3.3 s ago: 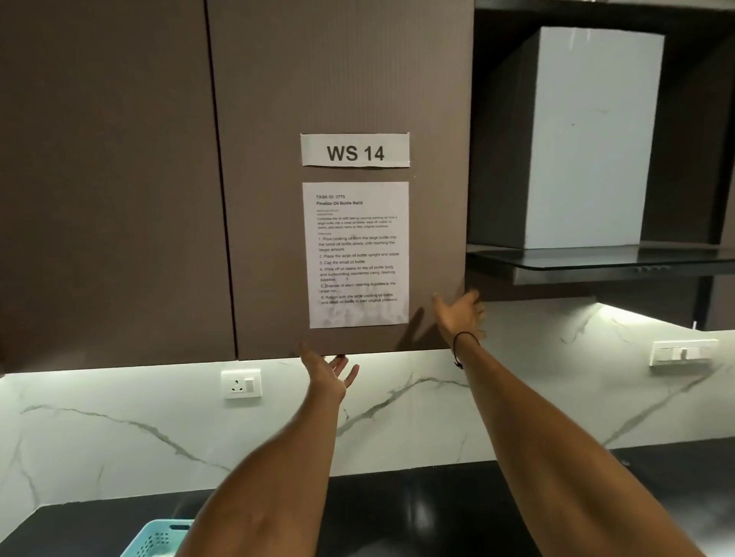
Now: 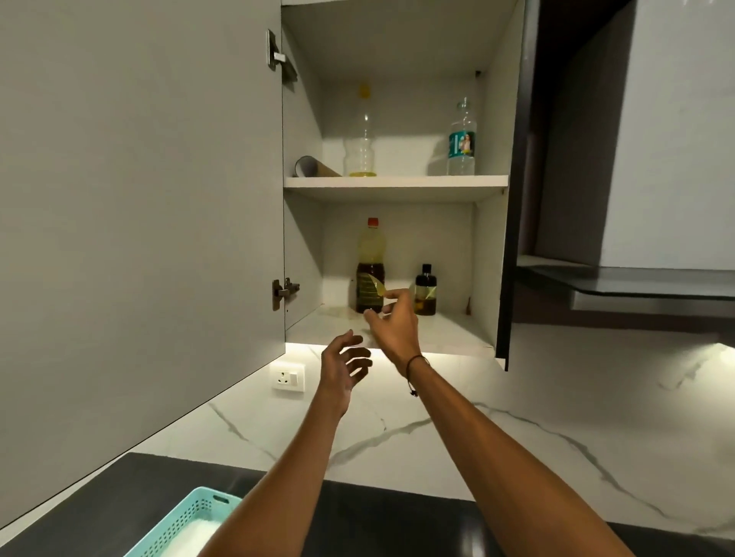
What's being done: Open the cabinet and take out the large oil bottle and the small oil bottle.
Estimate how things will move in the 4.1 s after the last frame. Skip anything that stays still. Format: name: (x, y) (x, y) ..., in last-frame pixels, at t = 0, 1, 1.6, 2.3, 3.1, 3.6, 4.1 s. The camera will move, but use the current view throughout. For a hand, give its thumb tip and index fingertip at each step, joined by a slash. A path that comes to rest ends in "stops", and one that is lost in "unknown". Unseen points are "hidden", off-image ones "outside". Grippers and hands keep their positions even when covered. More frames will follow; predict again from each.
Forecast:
large plastic oil bottle: (371, 269) (371, 266) (369, 273) (339, 382) outside outside outside
red bottle cap: (373, 222) (373, 222) (370, 218) (342, 310) (325, 522) (333, 531) (331, 536)
left hand: (360, 335)/(368, 341) (374, 304)/(357, 291) (378, 316)/(358, 296) (360, 443)/(321, 413) outside outside outside/(311, 523)
right hand: (365, 312)/(384, 297) (354, 278)/(378, 267) (350, 287)/(376, 266) (311, 410)/(350, 374) outside outside outside/(352, 530)

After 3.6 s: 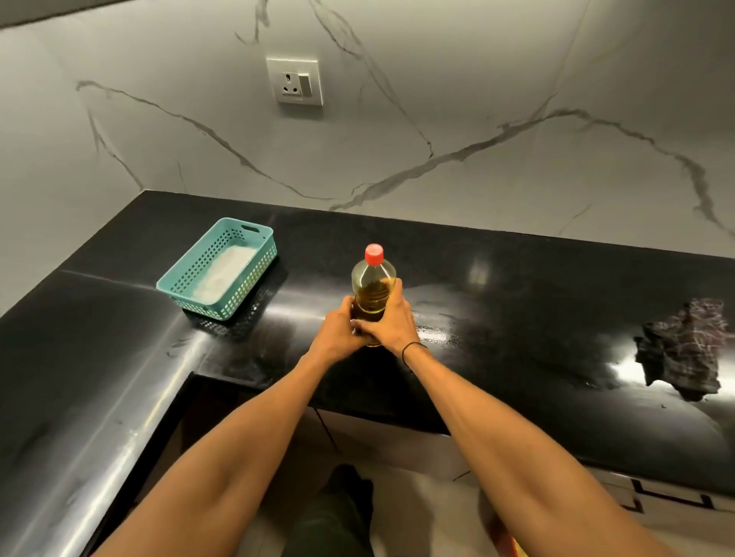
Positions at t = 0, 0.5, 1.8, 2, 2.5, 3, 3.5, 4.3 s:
large plastic oil bottle: (373, 295) (405, 298) stops
small glass oil bottle: outside outside outside outside outside outside (534, 47) (466, 335)
black spray cap: outside outside outside outside outside outside outside (477, 310)
left hand: (379, 340)/(364, 302) (373, 289)/(351, 242) outside outside outside outside (482, 57)/(502, 94) (416, 339)/(434, 360)
right hand: (350, 323)/(383, 289) (382, 288)/(401, 249) outside outside outside outside (500, 9)/outside (453, 333)/(477, 310)

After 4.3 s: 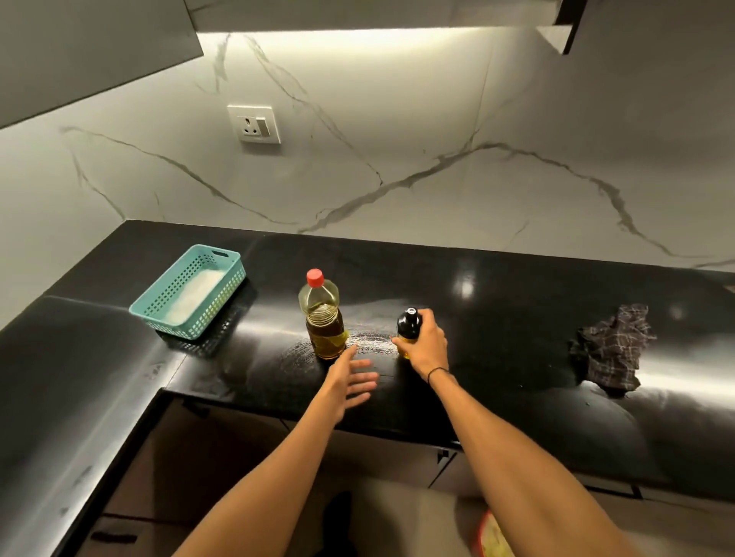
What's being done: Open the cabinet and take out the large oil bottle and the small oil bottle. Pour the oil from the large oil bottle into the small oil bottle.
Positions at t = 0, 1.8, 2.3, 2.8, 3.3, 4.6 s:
brown cabinet door with paper signs: (86, 44) outside outside outside outside (383, 34)
left hand: (357, 350)/(376, 368) (207, 94)/(182, 55) (437, 54)/(331, 89) (443, 37)/(326, 95) (385, 65)/(308, 98) (424, 361)/(404, 330)

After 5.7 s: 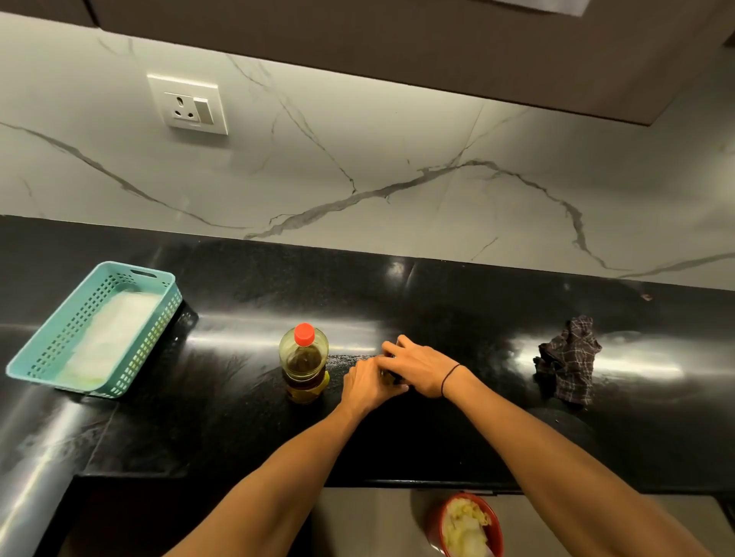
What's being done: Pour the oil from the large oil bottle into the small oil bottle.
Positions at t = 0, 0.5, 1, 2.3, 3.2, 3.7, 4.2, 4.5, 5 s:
black spray cap: (393, 367) (393, 367) (401, 358) (363, 341) stops
red bottle cap: (304, 333) (304, 333) (304, 333) (304, 333) (299, 336) (297, 337) (300, 339) (298, 338) (347, 303)
left hand: (413, 386)/(390, 370) (408, 389)/(395, 367) (411, 394)/(391, 368) (316, 393)/(275, 355) (334, 372)/(301, 345) (326, 367)/(292, 336) (330, 371)/(300, 337) stops
right hand: (407, 377)/(383, 361) (394, 381)/(393, 355) (406, 374)/(396, 347) (339, 317)/(361, 294) (285, 331)/(329, 329) (296, 335)/(287, 323) (302, 335)/(288, 321) (291, 346)/(286, 316) (343, 305)/(349, 295)

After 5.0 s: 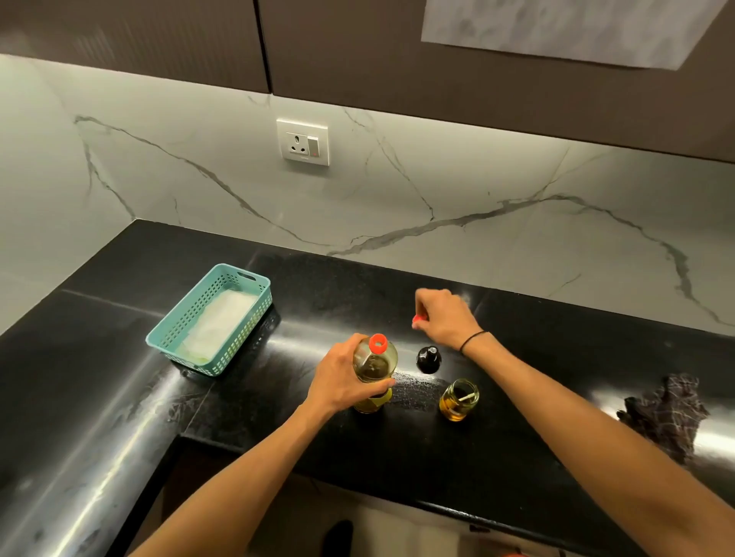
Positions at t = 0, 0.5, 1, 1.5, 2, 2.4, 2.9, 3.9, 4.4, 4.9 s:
large plastic oil bottle: (373, 373) (374, 372) (372, 373) (373, 369) (453, 328) (526, 343) (566, 379) (465, 340) (472, 327) (476, 320)
small glass oil bottle: (458, 401) (458, 401) (458, 401) (458, 401) (458, 401) (461, 399) (460, 397) (387, 328) stops
red bottle cap: (418, 320) (395, 346) stops
left hand: (398, 382)/(372, 343) (395, 381)/(371, 341) (398, 380)/(373, 344) (397, 383)/(371, 344) (412, 400)/(408, 373) (472, 428)/(458, 375) (477, 422)/(465, 393) (408, 345)/(388, 323) (403, 337)/(380, 318) (402, 338)/(379, 318)
right hand: (414, 322)/(421, 313) (396, 342)/(399, 340) (377, 412)/(382, 361) (352, 378)/(372, 352) (428, 328)/(456, 306) (494, 339)/(528, 320) (527, 372)/(566, 355) (435, 360)/(461, 324) (443, 350)/(460, 306) (452, 349)/(466, 309)

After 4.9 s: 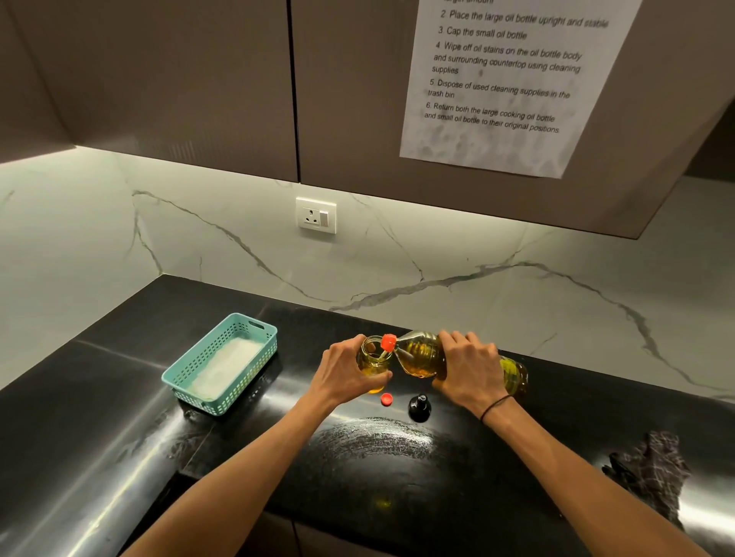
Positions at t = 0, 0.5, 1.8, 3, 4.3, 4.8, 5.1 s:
large plastic oil bottle: (455, 361) (460, 360) (466, 356) (470, 353) (475, 350) stops
right hand: (433, 382)/(444, 348) (436, 378)/(444, 343) (445, 371)/(447, 340) (450, 367)/(449, 335) (451, 362)/(451, 331) (455, 361)/(454, 330) (458, 362)/(456, 331)

